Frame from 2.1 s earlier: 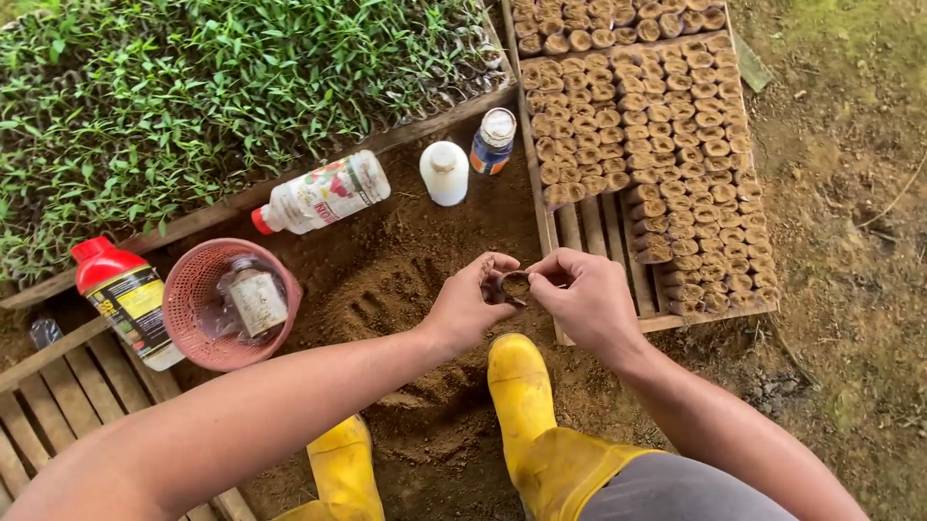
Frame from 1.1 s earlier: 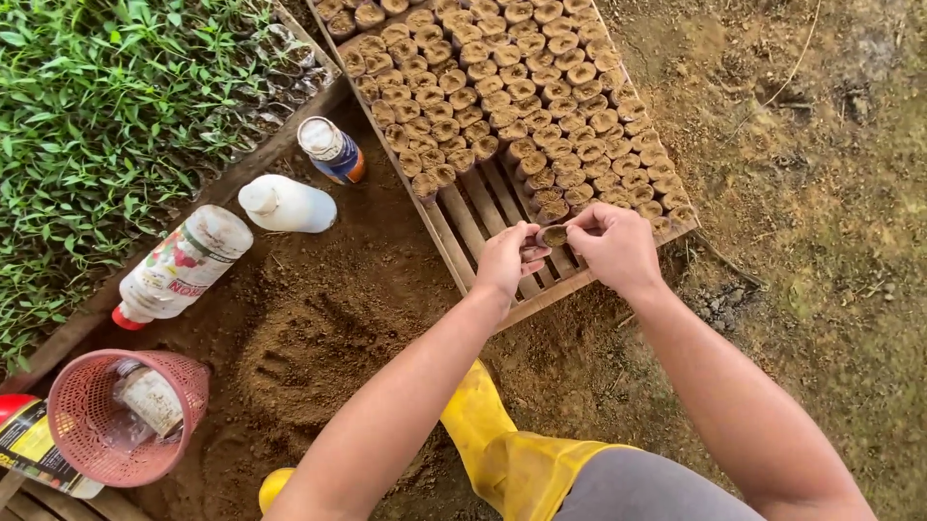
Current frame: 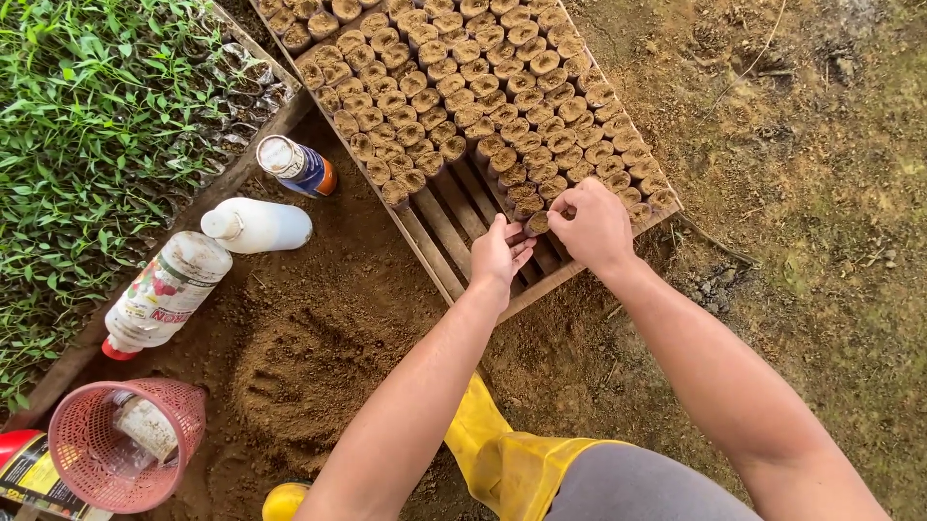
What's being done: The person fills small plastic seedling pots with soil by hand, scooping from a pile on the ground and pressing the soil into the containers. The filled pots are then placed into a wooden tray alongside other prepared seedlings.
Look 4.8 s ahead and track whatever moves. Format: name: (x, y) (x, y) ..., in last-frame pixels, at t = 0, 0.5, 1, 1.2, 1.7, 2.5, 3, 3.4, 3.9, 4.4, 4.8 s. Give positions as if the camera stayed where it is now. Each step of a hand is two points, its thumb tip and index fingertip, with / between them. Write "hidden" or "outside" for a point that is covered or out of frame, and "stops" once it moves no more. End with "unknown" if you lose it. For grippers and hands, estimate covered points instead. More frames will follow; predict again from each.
small clear plastic seedling pot: hidden hidden hidden hidden hidden hidden hidden hidden (139, 459) (143, 455) (196, 463)
left hand: (498, 212)/(521, 226) (495, 210)/(520, 222) (495, 207)/(510, 216) (504, 206)/(513, 213) (454, 284)/(462, 274) (145, 492)/(168, 462) (132, 459)/(129, 445) (153, 444)/(158, 443) (132, 456)/(134, 453) (128, 458)/(130, 450) (199, 470)/(200, 453)
right hand: (551, 217)/(555, 216) (551, 244)/(545, 254) (546, 250)/(543, 253) (544, 251)/(541, 254) (520, 284)/(535, 297) (170, 479)/(136, 462) (240, 475)/(243, 458) (237, 474)/(244, 453) (219, 484)/(234, 456) (160, 479)/(166, 450) (207, 473)/(207, 468)

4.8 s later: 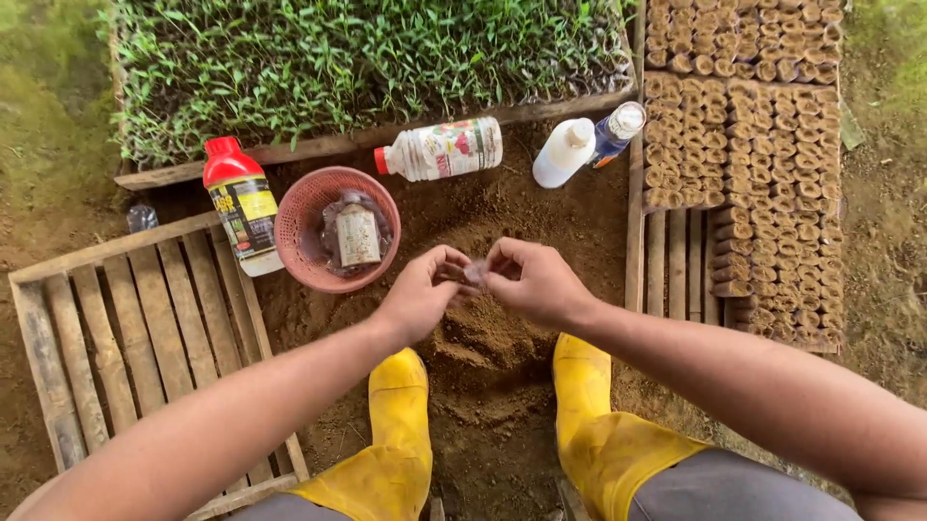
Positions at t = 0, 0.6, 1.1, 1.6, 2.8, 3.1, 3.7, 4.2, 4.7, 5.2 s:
small clear plastic seedling pot: (474, 274) (513, 294) (499, 304) (477, 300) (482, 267) (482, 261) (485, 262) (483, 261) (482, 256) (471, 268)
left hand: (465, 281)/(474, 270) (498, 292)/(509, 284) (494, 305)/(497, 303) (469, 296)/(468, 298) (485, 279)/(472, 271) (487, 270)/(483, 259) (484, 262)/(484, 263) (478, 251)/(487, 259) (477, 252)/(487, 264) (466, 253)/(476, 264)
right hand: (486, 285)/(484, 282) (508, 311)/(504, 288) (493, 314)/(502, 316) (488, 307)/(480, 312) (491, 277)/(473, 267) (496, 272)/(480, 259) (492, 270)/(473, 261) (486, 277)/(470, 256) (484, 266)/(470, 247) (480, 280)/(471, 258)

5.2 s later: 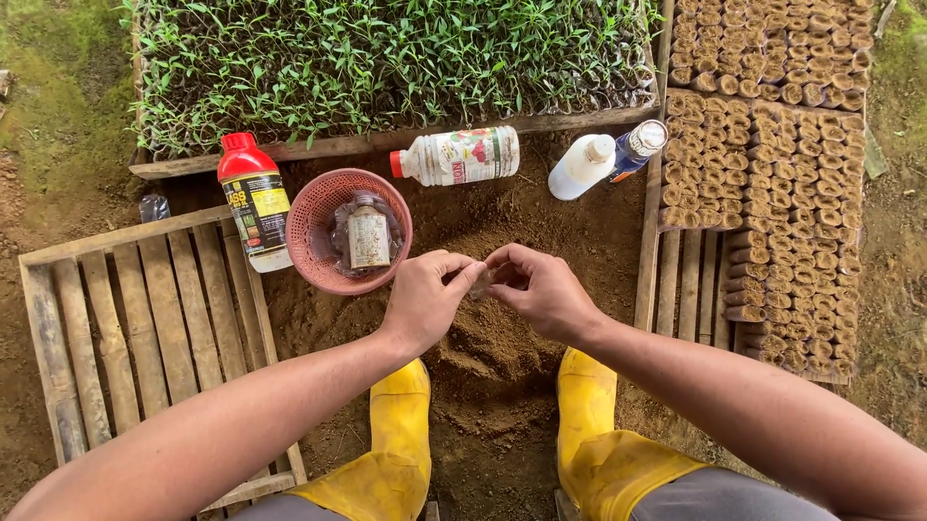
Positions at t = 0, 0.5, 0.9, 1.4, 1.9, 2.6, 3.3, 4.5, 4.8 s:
small clear plastic seedling pot: (481, 279) (486, 279) (482, 282) (487, 280) (483, 278) (485, 290) (489, 299) stops
left hand: (478, 264)/(487, 276) (485, 275)/(482, 283) (479, 271)/(486, 278) (482, 272)/(490, 278) (476, 269)/(484, 277) (479, 319)/(490, 299) (471, 334)/(485, 316) (464, 333)/(478, 315) (468, 325)/(483, 324)
right hand: (489, 291)/(481, 269) (492, 292)/(487, 285) (494, 294)/(488, 285) (493, 296)/(487, 290) (500, 287)/(493, 286) (533, 370)/(529, 326) (503, 303)/(485, 292) (497, 311)/(484, 298) (499, 304)/(490, 285)

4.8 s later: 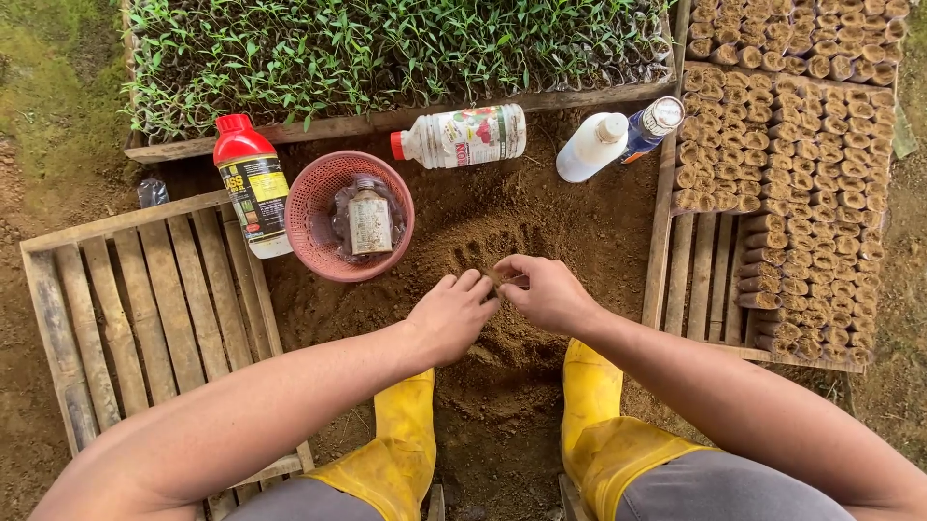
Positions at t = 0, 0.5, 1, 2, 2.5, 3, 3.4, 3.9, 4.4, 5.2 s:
small clear plastic seedling pot: (495, 287) (519, 300) (491, 292) (502, 292) (490, 284) (487, 285) (490, 287) (489, 284) stops
left hand: (472, 312)/(487, 311) (509, 309)/(513, 299) (470, 239)/(514, 272) (486, 237)/(522, 281) (475, 230)/(515, 267) (470, 233)/(509, 269) (468, 229)/(513, 270) (466, 225)/(514, 268) (464, 222)/(513, 266) (461, 218)/(509, 261)
right hand: (504, 292)/(495, 271) (518, 297)/(494, 283) (492, 298)/(482, 280) (507, 289)/(507, 282) (504, 285)/(509, 288) (499, 303)/(512, 297) (503, 292)/(500, 287) (514, 284)/(514, 288) (497, 281)/(509, 285) (501, 262)/(490, 266)

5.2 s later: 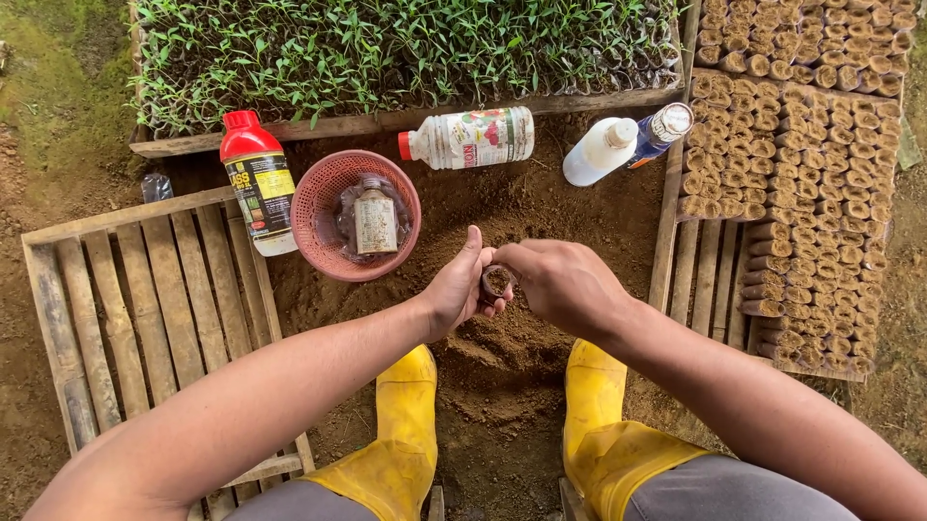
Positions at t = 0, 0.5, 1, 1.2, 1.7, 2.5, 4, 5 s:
small clear plastic seedling pot: (497, 282) (485, 281) (474, 280) (479, 285) (488, 293) (488, 289) (511, 302) (515, 309)
left hand: (471, 221)/(517, 264) (459, 226)/(504, 258) (447, 227)/(491, 263) (460, 229)/(501, 269) (469, 235)/(510, 277) (463, 232)/(510, 276) (547, 339)/(545, 293) (546, 337)/(542, 311)
right hand: (510, 266)/(499, 269) (511, 331)/(490, 315) (521, 294)/(513, 285) (505, 280)/(490, 286) (503, 281)/(489, 286) (536, 329)/(520, 328) (519, 303)/(532, 286) (511, 318)/(540, 304)

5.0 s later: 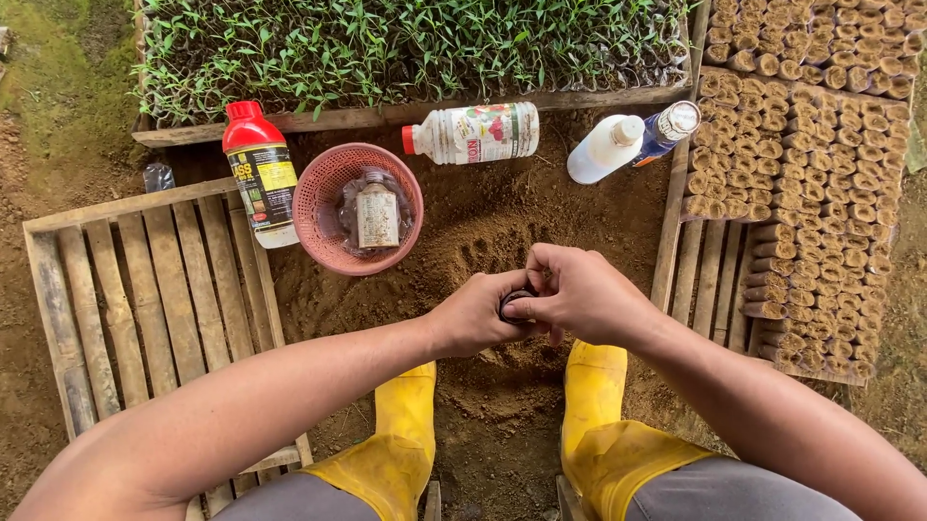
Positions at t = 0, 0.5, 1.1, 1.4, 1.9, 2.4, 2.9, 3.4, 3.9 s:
small clear plastic seedling pot: (514, 305) (512, 305) (494, 284) (494, 282) (492, 283) (498, 291) stops
left hand: (545, 334)/(542, 308) (540, 332)/(539, 312) (521, 305)/(520, 281) (523, 301)/(523, 280) (515, 300)/(517, 280) (525, 307)/(528, 291) (530, 306)/(534, 289) (524, 307)/(526, 292) (523, 308)/(525, 293)
right hand: (510, 314)/(540, 300) (506, 317)/(539, 296) (537, 351)/(513, 315) (547, 346)/(540, 342) (541, 280)/(530, 271) (521, 293)/(503, 293) (519, 289)/(502, 294) (514, 308)/(519, 296) (512, 314)/(523, 302)

